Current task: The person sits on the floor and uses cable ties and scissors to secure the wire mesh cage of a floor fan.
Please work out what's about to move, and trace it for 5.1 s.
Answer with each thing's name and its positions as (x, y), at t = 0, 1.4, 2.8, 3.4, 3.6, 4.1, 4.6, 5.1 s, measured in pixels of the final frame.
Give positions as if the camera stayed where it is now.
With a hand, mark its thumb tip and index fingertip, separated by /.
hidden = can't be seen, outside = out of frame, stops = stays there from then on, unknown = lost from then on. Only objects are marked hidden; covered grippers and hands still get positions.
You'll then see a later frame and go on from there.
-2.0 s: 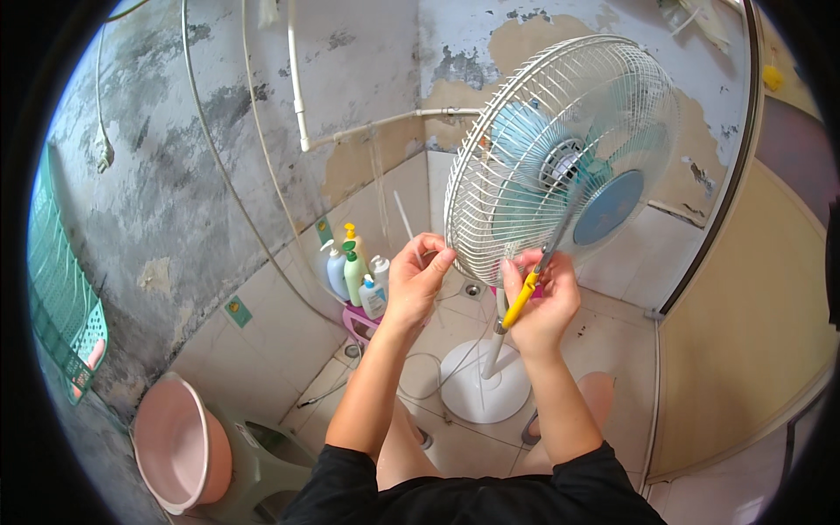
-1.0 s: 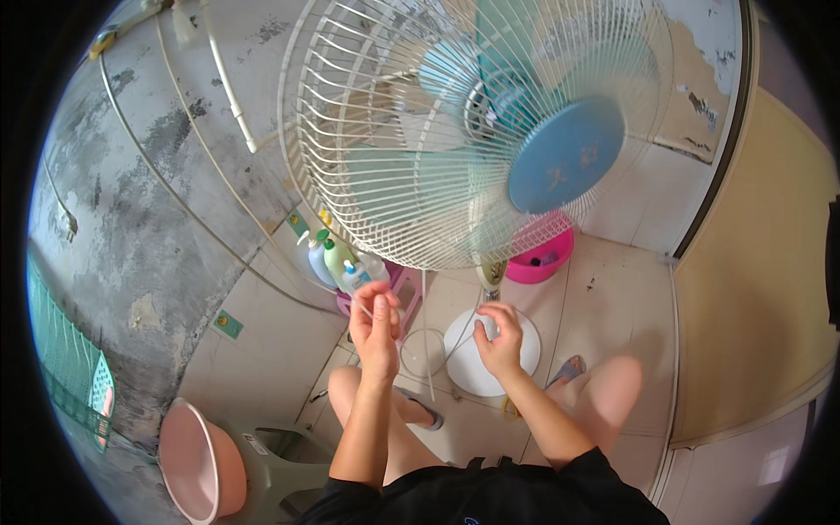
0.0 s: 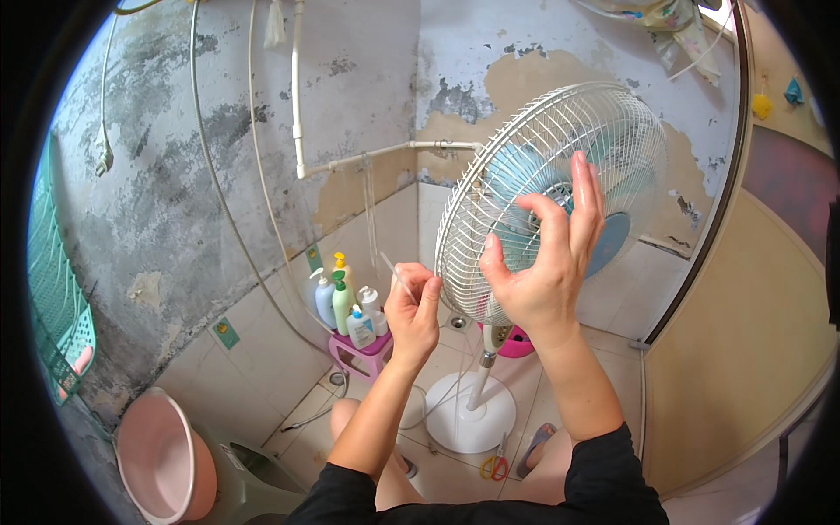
scissors with red and yellow handles: (497, 459) (497, 459) (497, 459) (497, 459) (497, 459) (495, 462) (490, 467) (493, 405)
floor fan with wire cage: (549, 210) (564, 227) (550, 228) (538, 224) (533, 237) stops
white cable tie: (402, 282) (397, 270) (364, 299) (380, 286) (405, 331) (432, 421) (426, 428) (429, 329)
left hand: (439, 279)/(437, 287) (438, 283)/(425, 275) (403, 269)/(407, 277) (399, 278)/(407, 282) (434, 329)/(437, 326) (433, 408)/(440, 406) (439, 413)/(445, 419) (449, 334)/(450, 329)
right hand: (499, 234)/(533, 196) (495, 226)/(506, 224) (596, 265)/(564, 258) (591, 288)/(571, 280) (535, 343)/(529, 339) (476, 470)/(483, 468) (480, 472)/(484, 474) (481, 422)/(493, 412)

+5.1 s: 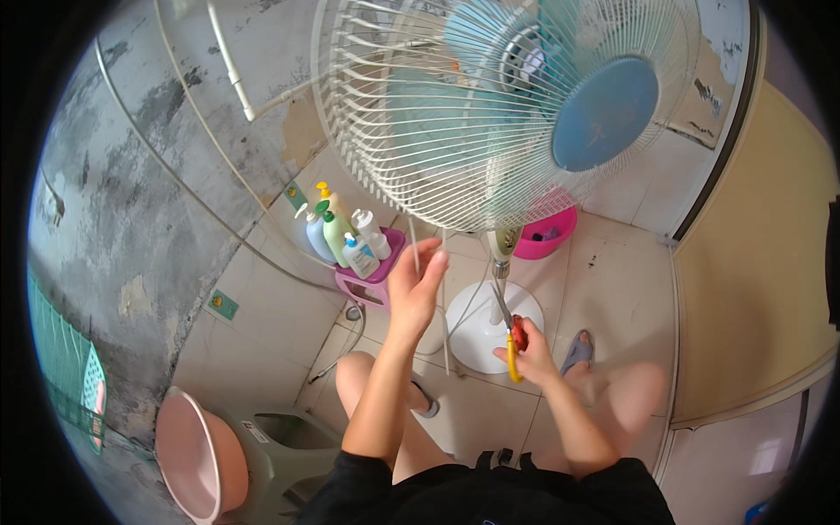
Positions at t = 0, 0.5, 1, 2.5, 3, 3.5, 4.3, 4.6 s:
scissors with red and yellow handles: (511, 329) (530, 293) (537, 287) (519, 297) (530, 297) (535, 320) (496, 345) (499, 359)
white cable tie: (415, 249) (447, 231) (459, 231) (470, 238) (456, 236) (423, 267) (425, 330) (432, 350)
white cable tie: (445, 308) hidden hidden (470, 326) (442, 314) (436, 303) (446, 321) (459, 339)
left hand: (439, 252)/(442, 245) (464, 232)/(464, 232) (471, 232)/(471, 232) (484, 237)/(485, 242) (473, 237)/(474, 233) (450, 269)/(453, 269) (441, 322)/(444, 322) (456, 338)/(454, 335)
right hand: (500, 349)/(513, 335) (519, 314)/(540, 316) (524, 308)/(554, 315) (504, 315)/(547, 338) (516, 311)/(550, 325) (517, 340)/(545, 346) (486, 358)/(502, 351) (498, 369)/(505, 361)

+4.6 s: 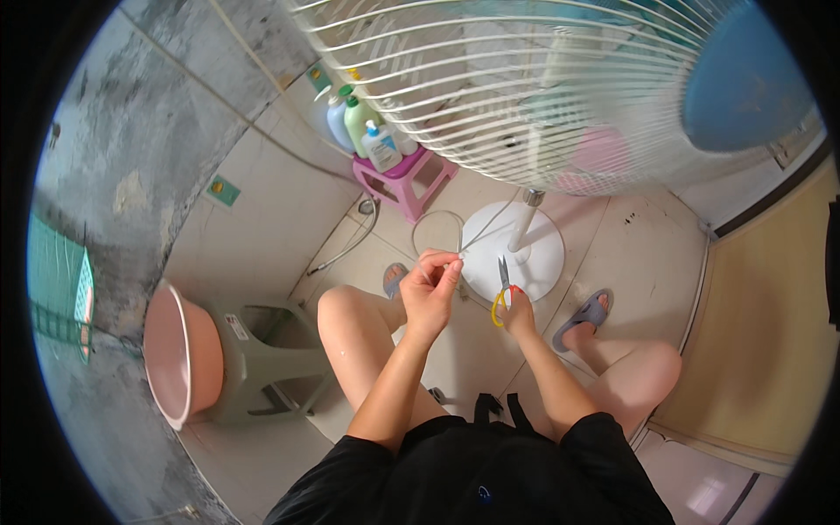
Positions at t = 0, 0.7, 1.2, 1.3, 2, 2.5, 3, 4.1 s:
scissors with red and yellow handles: (504, 291) (500, 335) stops
white cable tie: (428, 272) (406, 345) (417, 353) (420, 348) (440, 353) (433, 367) (436, 371) (448, 342)
white cable tie: (459, 266) (448, 353) (463, 360) (460, 376) (469, 368) (492, 374) (485, 385) (382, 396)
left hand: (458, 264)/(457, 259) (445, 356)/(449, 350) (455, 360)/(462, 358) (458, 360)/(465, 355) (482, 366)/(487, 362) (487, 387)/(488, 384) (481, 392)/(486, 385) (427, 320)/(445, 313)
right hand: (500, 302)/(510, 295) (462, 338)/(457, 329) (479, 336)/(467, 340) (483, 337)/(471, 339) (489, 364)/(493, 358) (509, 354)/(500, 354) (496, 385)/(486, 378) (501, 328)/(495, 308)

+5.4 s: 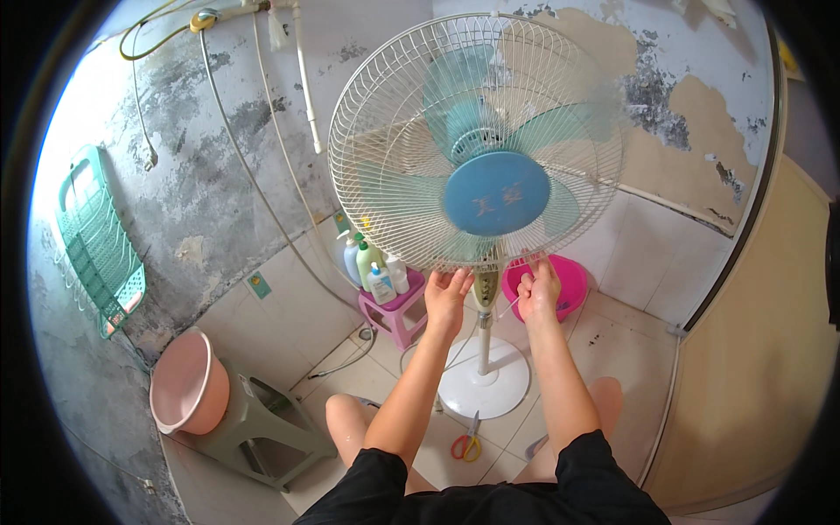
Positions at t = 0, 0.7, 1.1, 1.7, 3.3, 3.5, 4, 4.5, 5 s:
white cable tie: (505, 312) (517, 308) (521, 308) (524, 306) (530, 285) (510, 300) (505, 299) (500, 306) (541, 282)
right hand: (543, 256)/(535, 254) (543, 259)/(535, 254) (546, 254)/(538, 251) (548, 254)/(539, 249) (529, 294)/(522, 289) (516, 306)/(513, 301) (515, 326)/(510, 316) (496, 301)/(494, 286) (505, 278)/(514, 275)

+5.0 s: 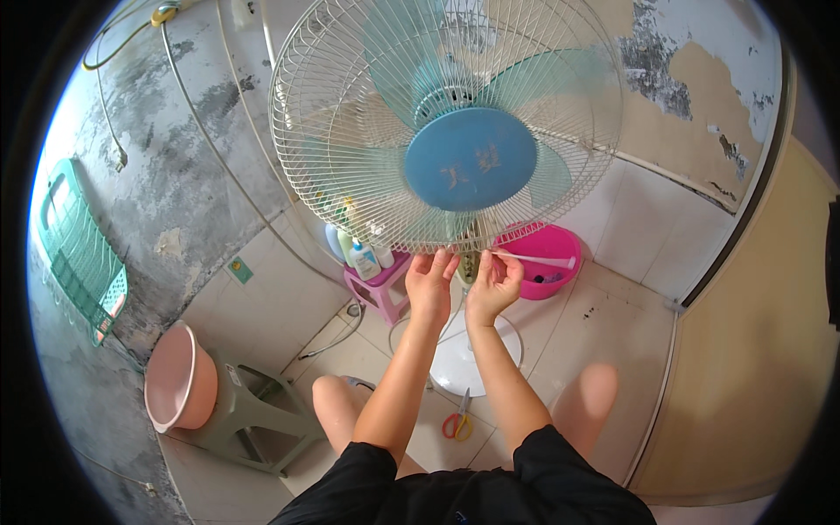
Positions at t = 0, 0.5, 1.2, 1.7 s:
white cable tie: (528, 259) (487, 268) (474, 278) (480, 265)
right hand: (488, 255)/(498, 251) (474, 255)/(512, 232) (466, 259)/(478, 238) (467, 287)/(489, 264)

